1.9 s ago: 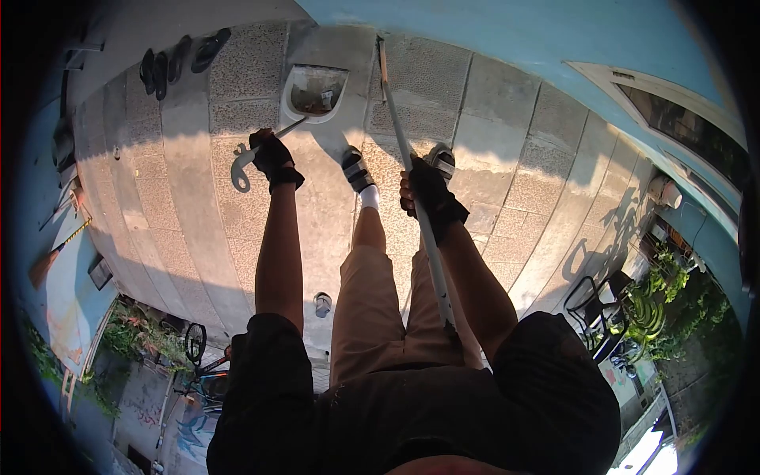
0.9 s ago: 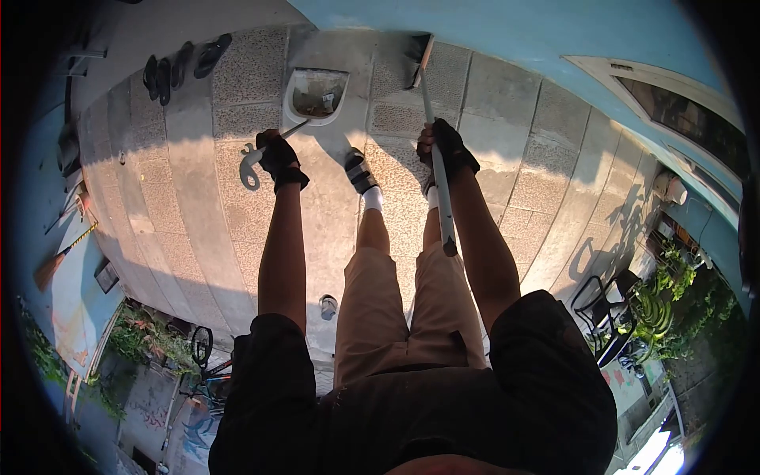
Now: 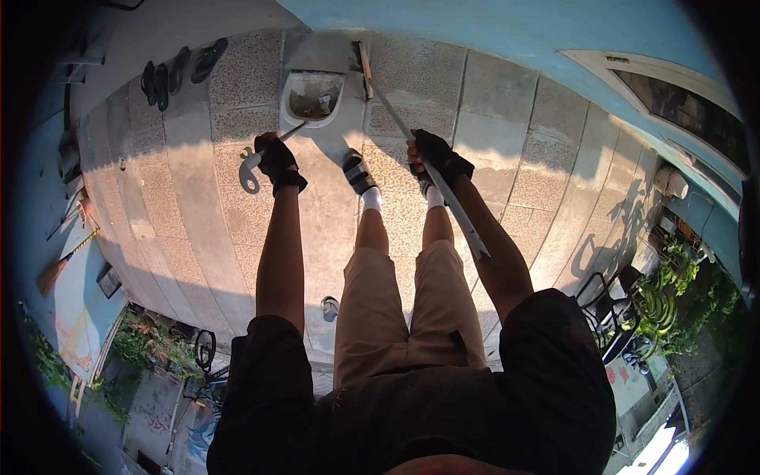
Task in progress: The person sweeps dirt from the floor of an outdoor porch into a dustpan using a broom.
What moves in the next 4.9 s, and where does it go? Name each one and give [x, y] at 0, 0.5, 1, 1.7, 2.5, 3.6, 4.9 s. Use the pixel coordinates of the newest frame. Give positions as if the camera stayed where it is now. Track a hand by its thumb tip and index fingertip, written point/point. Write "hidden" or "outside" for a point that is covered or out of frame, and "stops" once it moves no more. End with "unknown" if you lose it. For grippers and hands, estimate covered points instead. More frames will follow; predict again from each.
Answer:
broom with gray handle and black bristles: [397, 120] [425, 126] [452, 142] [460, 192] [429, 252] [412, 164] [423, 106]
left hand: [272, 138]/[275, 136] [259, 135]/[255, 138] [335, 177]/[310, 158] [502, 200]/[509, 211] [428, 175]/[451, 172] [430, 152]/[434, 152] [461, 102]/[458, 105]
right hand: [416, 133]/[417, 143] [439, 169]/[437, 173] [470, 190]/[469, 198] [540, 276]/[538, 276] [584, 341]/[535, 303] [512, 156]/[527, 166] [553, 132]/[529, 111]

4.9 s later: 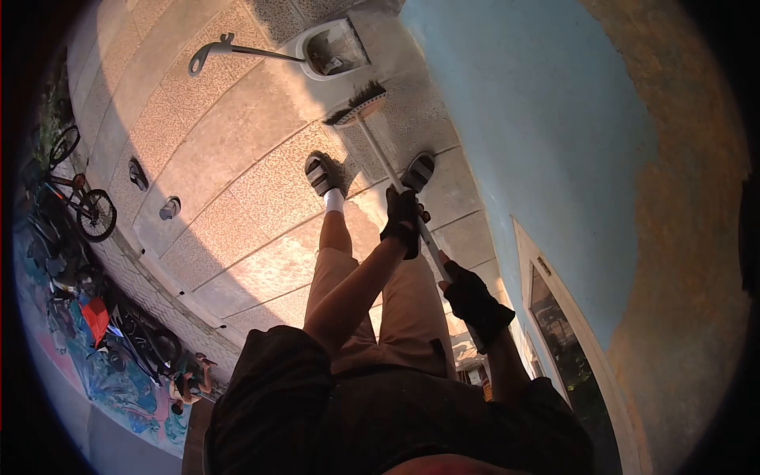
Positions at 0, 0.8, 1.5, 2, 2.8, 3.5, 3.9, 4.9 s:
broom with gray handle and black bristles: [385, 164] [402, 134] [433, 136] [437, 145] [360, 181] [397, 158] [412, 153] [399, 166]
left hand: [410, 187]/[407, 186] [424, 150]/[422, 153] [449, 162]/[453, 166] [443, 164]/[444, 169] [382, 189]/[385, 202] [417, 169]/[424, 177] [416, 176]/[420, 178] [419, 218]/[419, 201]
right hand: [445, 276]/[445, 249] [460, 219]/[455, 192] [475, 238]/[473, 208] [449, 261]/[452, 231] [433, 279]/[426, 253] [458, 268]/[458, 236] [447, 266]/[451, 238] [435, 263]/[437, 235]

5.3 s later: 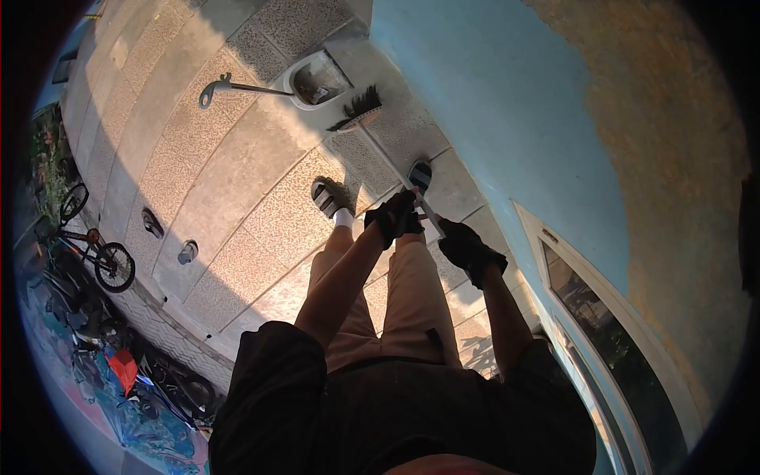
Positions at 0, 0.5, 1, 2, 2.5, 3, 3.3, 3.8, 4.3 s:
broom with gray handle and black bristles: [389, 163] [375, 181] [407, 141] [396, 149] [397, 139] [397, 141] [401, 140] [381, 135] [408, 135]
left hand: [418, 197]/[419, 192] [413, 194]/[419, 196] [439, 171]/[439, 176] [427, 170]/[427, 173] [419, 149]/[427, 161] [414, 170]/[422, 170] [400, 185]/[402, 183] [340, 183]/[342, 178] [341, 160]/[344, 153]
right hand: [446, 242]/[442, 217] [448, 260]/[440, 231] [463, 241]/[461, 215] [464, 244]/[459, 212] [465, 204]/[457, 180] [458, 228]/[455, 200] [451, 231]/[450, 203] [415, 232]/[410, 208] [403, 203]/[402, 206]

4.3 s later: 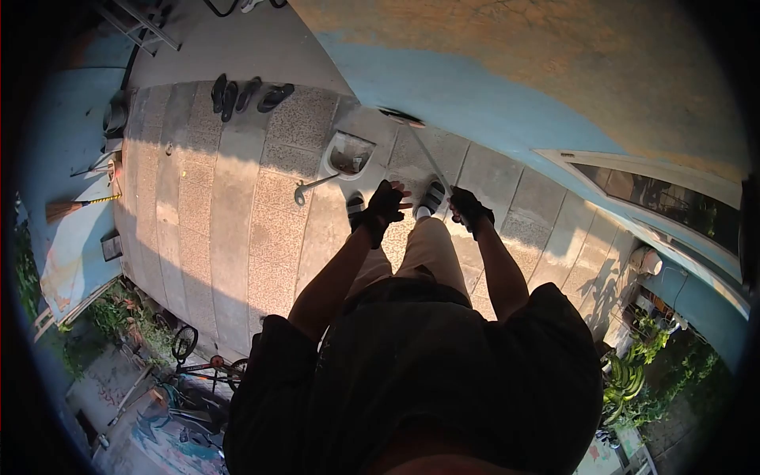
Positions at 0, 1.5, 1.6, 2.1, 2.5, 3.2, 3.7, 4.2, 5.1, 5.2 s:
broom with gray handle and black bristles: [427, 156] [404, 202] [403, 198] [379, 191] [414, 185] [411, 196] [388, 212] [388, 200] [420, 178] [427, 183]
long-handled gray dustpan: [347, 158] [359, 161] [352, 165] [329, 189] [329, 187] [342, 170] [326, 181] [328, 175] [343, 175] [347, 173]
left hand: [401, 190]/[400, 186] [304, 174]/[306, 172] [289, 189]/[292, 185] [271, 213]/[272, 215] [275, 206]/[277, 209] [280, 201]/[282, 202] [275, 205]/[277, 208] [275, 203]/[278, 205] [293, 189]/[295, 193] [298, 186]/[300, 190]
right hand: [450, 195]/[451, 197] [421, 269]/[428, 252] [419, 256]/[421, 242] [384, 229]/[382, 234] [425, 203]/[426, 207] [423, 220]/[424, 223] [402, 239]/[401, 248] [393, 238]/[391, 237] [429, 200]/[428, 204] [437, 206]/[437, 211]

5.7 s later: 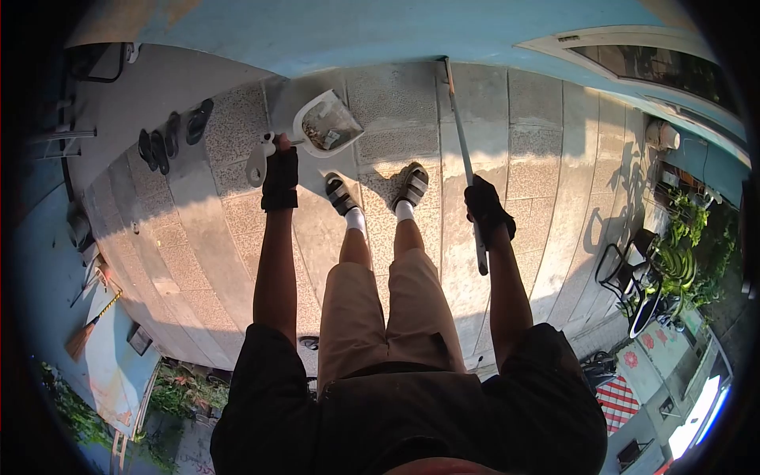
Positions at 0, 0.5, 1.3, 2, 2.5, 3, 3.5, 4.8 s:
broom with gray handle and black bristles: [462, 140] [434, 137] [418, 140] [432, 149] [453, 142] [453, 158] [406, 157] [412, 151]
long-handled gray dustpan: [325, 126] [370, 101] [364, 103] [355, 105] [354, 106] [355, 105] [350, 106] [345, 109]
left hand: [286, 136]/[287, 146] [344, 82]/[339, 88] [345, 105]/[340, 108] [336, 109]/[338, 113] [337, 111]/[339, 115] [338, 110]/[339, 118] [340, 113]/[341, 119] [330, 127]/[329, 131]
right hand: [465, 192]/[471, 193] [432, 185]/[432, 177] [434, 196]/[433, 187] [463, 216]/[459, 195] [474, 211]/[472, 187] [469, 224]/[470, 205] [432, 219]/[430, 206] [441, 211]/[440, 196]

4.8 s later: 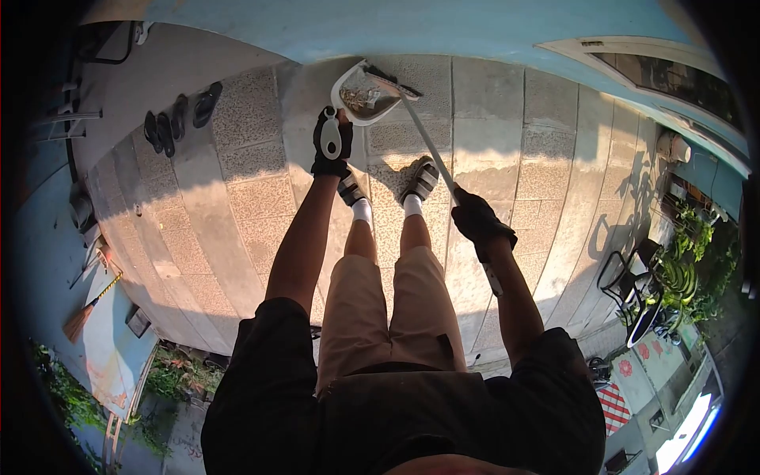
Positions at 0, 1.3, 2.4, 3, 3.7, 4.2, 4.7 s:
broom with gray handle and black bristles: [429, 144] [427, 147] [446, 168] [420, 166] [420, 139] [401, 146] [391, 143]
long-handled gray dustpan: [362, 96] [359, 104] [332, 128] [301, 137] [286, 154] [261, 166] [261, 166]
left hand: [345, 113]/[344, 118] [330, 118]/[334, 122] [247, 217]/[252, 213] [240, 228]/[243, 228] [234, 212]/[234, 216] [252, 247]/[268, 250] [342, 199]/[351, 188]
right hand: [456, 207]/[455, 191] [458, 189]/[455, 175] [474, 235]/[473, 220] [456, 235]/[456, 214] [464, 170]/[465, 176] [439, 179]/[434, 178] [439, 185]/[434, 181]

